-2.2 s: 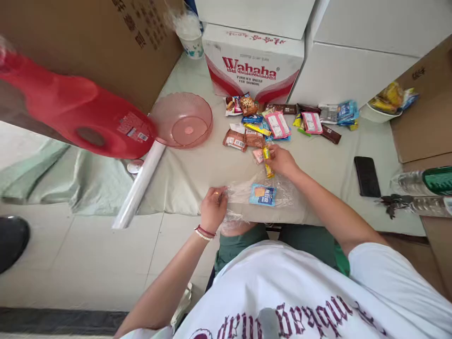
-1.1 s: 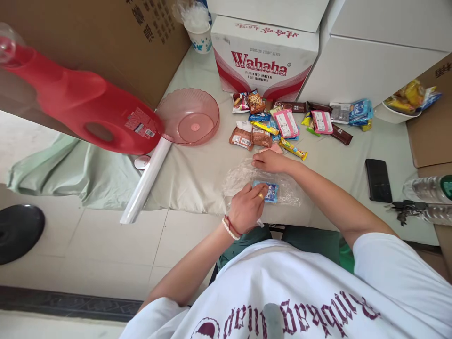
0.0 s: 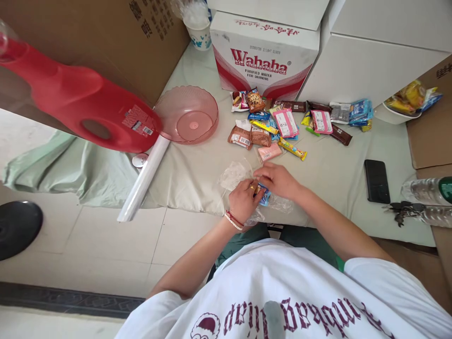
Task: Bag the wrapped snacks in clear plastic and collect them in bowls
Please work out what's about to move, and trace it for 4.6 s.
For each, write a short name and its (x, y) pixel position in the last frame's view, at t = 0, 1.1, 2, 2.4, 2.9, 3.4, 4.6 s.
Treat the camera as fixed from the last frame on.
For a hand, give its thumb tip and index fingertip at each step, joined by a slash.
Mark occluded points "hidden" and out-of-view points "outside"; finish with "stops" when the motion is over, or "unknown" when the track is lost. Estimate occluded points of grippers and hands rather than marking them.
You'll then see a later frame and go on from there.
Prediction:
pink translucent bowl: (186, 115) (186, 115) (186, 115) (186, 115) (186, 115) (186, 115) (264, 199)
clear plastic wrap sheet: (254, 188) (258, 211) (252, 231) (234, 251) (246, 238) (233, 210) hidden
blue and yellow square snack packet: (263, 196) hidden (247, 190) (243, 196) (285, 180) (354, 130) (268, 202)
left hand: (262, 189)/(258, 185) (259, 198)/(260, 192) (258, 216)/(257, 204) (233, 223)/(241, 218) (239, 208)/(245, 204) (222, 188)/(224, 183) (263, 239)/(269, 236)
right hand: (259, 177)/(252, 177) (259, 210)/(249, 208) (252, 184)/(250, 185) (236, 204)/(243, 190) (293, 181)/(289, 177) (358, 123)/(364, 126) (272, 191)/(261, 188)

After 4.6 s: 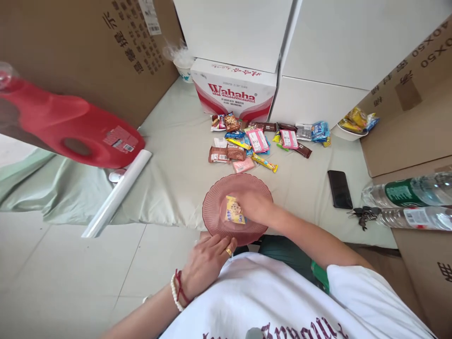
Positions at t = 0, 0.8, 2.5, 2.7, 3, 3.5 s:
clear plastic wrap sheet: hidden (200, 251) (207, 259) (208, 255) (209, 264) (209, 260)
silver snack packet: (304, 132) (304, 132) (293, 135) (284, 142) (258, 210) (252, 209)
pink and white snack packet: (289, 139) (281, 132) (255, 137) stops
left hand: (230, 248)/(236, 245) (194, 225)/(199, 223) (219, 217)/(216, 217) (215, 215)/(218, 226) (220, 220)/(222, 225) (222, 220)/(222, 222)
right hand: (242, 201)/(232, 198) (278, 131)/(289, 124) (297, 131)/(296, 134) (286, 141)/(289, 145) (260, 204)/(256, 207) (255, 178)/(248, 177)

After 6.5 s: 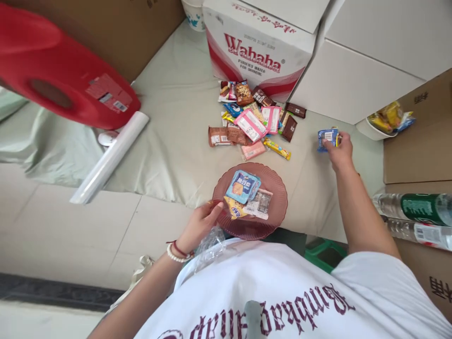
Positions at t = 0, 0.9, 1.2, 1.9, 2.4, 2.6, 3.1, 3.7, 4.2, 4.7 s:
pink translucent bowl: (250, 200) (255, 200) (291, 191) (336, 132) stops
clear plastic wrap sheet: (210, 245) (212, 251) (223, 244) (237, 219) (278, 205) (280, 209) (287, 209) (261, 196) (252, 185) (259, 176)
left hand: (224, 203)/(225, 213) (232, 210)/(231, 203) (236, 206)/(241, 202) (218, 214)/(214, 213) (253, 214)/(251, 207) (236, 213)/(240, 208) (281, 212)/(275, 210) (248, 187)/(250, 193) (212, 181)/(209, 186) (239, 187)/(243, 174)
right hand: (321, 139)/(333, 131) (258, 246)/(253, 234) (297, 228)/(289, 224) (302, 162)/(304, 153) (307, 197)/(302, 195) (322, 192)/(312, 194) (311, 193)/(299, 196) (268, 208)/(272, 200) (288, 185)/(288, 185) (290, 165)/(291, 168)

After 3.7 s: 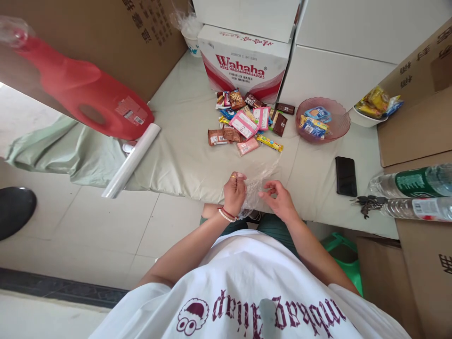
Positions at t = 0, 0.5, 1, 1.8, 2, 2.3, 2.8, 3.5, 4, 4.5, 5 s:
clear plastic wrap sheet: (257, 184) (249, 176) (256, 168) (250, 175) (252, 178) stops
dark brown chocolate bar: (280, 124) (280, 124) (280, 124) (280, 124) (280, 124) (280, 124) (278, 125) (282, 109) (282, 110) (282, 109) (258, 171)
left hand: (242, 173)/(245, 180) (212, 173)/(211, 178) (236, 177)/(240, 167) (240, 188)/(235, 169) (227, 181)/(227, 168) (218, 181)/(226, 178) (227, 180)/(231, 169) (228, 182)/(230, 168) (230, 192)/(226, 170) stops
right hand: (261, 191)/(267, 187) (280, 172)/(282, 173) (280, 153)/(283, 157) (262, 203)/(258, 193) (261, 221)/(251, 211) (279, 227)/(272, 224) (282, 126)/(288, 134) (284, 113)/(284, 107) (286, 108)/(292, 102) (280, 117)/(286, 111) (262, 179)/(256, 166)

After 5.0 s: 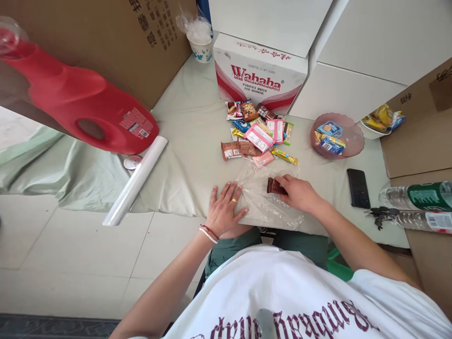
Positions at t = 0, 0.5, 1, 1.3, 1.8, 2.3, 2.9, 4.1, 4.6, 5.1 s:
dark brown chocolate bar: (278, 186) (288, 195) (301, 192) (262, 198) (265, 196) stops
left hand: (247, 208)/(243, 187) (246, 209)/(267, 199) (248, 208)/(249, 190) (249, 208)/(249, 189) (249, 208)/(248, 189) (242, 206)/(243, 187) (236, 221)/(240, 211) (243, 187)/(240, 178) (234, 192)/(236, 177) (256, 194)/(266, 192)
right hand: (283, 195)/(275, 181) (293, 202)/(287, 187) (303, 201)/(299, 184) (268, 202)/(258, 192) (270, 171)/(271, 160) (282, 193)/(279, 192) (293, 218)/(286, 217) (269, 176)/(256, 167) (263, 169)/(260, 172) (263, 171)/(261, 174)

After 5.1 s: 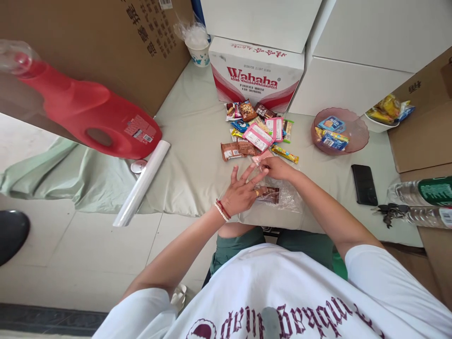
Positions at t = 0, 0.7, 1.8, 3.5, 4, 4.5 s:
clear plastic wrap sheet: (272, 193) (254, 178) (275, 193) (369, 128) (360, 136) (350, 144)
dark brown chocolate bar: (267, 195) (254, 181) (267, 187) (367, 128) (359, 136) (350, 144)
left hand: (255, 193)/(266, 191) (249, 175)/(246, 170) (263, 200)/(268, 183) (208, 193)/(209, 188) (207, 193)/(208, 190) (214, 188)/(211, 175)
right hand: (262, 170)/(261, 173) (257, 183)/(250, 177) (285, 198)/(285, 198) (379, 119)/(371, 119) (345, 124)/(343, 125) (337, 173)/(330, 170)

